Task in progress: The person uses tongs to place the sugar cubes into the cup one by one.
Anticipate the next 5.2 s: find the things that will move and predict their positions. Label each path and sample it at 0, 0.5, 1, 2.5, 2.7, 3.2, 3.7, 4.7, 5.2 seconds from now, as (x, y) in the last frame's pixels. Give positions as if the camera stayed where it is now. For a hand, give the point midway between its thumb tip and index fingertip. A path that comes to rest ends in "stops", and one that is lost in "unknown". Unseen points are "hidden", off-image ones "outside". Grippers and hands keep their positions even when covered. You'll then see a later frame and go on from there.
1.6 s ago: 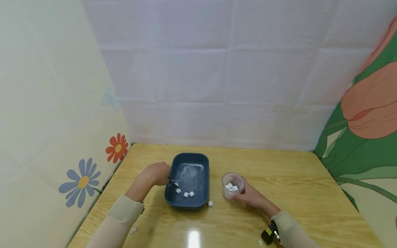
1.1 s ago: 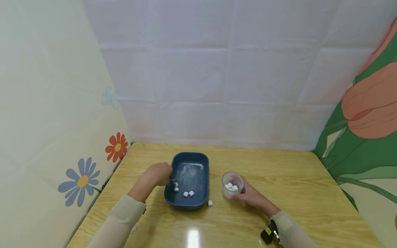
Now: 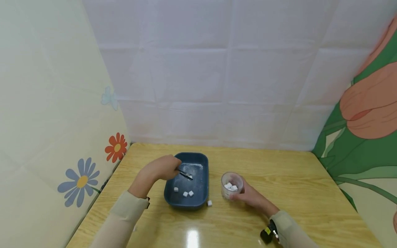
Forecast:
metal tongs: (184, 174) (197, 169) (213, 169) (224, 181) (224, 181) (221, 174) (198, 171) (173, 186) (171, 186)
white sugar cube: (190, 177) (205, 173) (221, 173) (230, 187) (230, 187) hidden hidden hidden hidden
left hand: (178, 174) (192, 169) (208, 170) (219, 181) (219, 181) (214, 175) (194, 173) (165, 184) (164, 185)

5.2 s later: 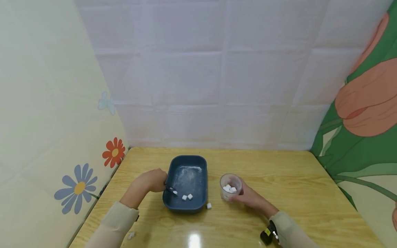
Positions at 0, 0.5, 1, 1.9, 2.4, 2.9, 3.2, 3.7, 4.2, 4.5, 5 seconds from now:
metal tongs: (169, 189) (170, 188) (170, 190) (187, 174) (210, 175) (220, 181) (221, 182) (199, 175) (176, 187) (175, 192) (175, 193)
white sugar cube: (175, 192) (175, 192) (176, 194) (195, 178) (218, 178) (228, 186) (228, 187) hidden hidden hidden hidden
left hand: (162, 189) (163, 189) (162, 189) (182, 176) (204, 175) (214, 180) (215, 181) (193, 175) (169, 187) (167, 192) (168, 194)

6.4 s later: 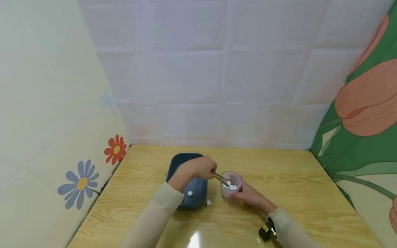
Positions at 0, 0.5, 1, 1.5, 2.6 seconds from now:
metal tongs: (220, 178) (195, 172) (182, 183) (182, 187) (199, 171)
white sugar cube: (190, 194) (190, 194) (190, 194) (190, 192) (210, 174)
left hand: (215, 177) (189, 173) (175, 184) (175, 188) (191, 174)

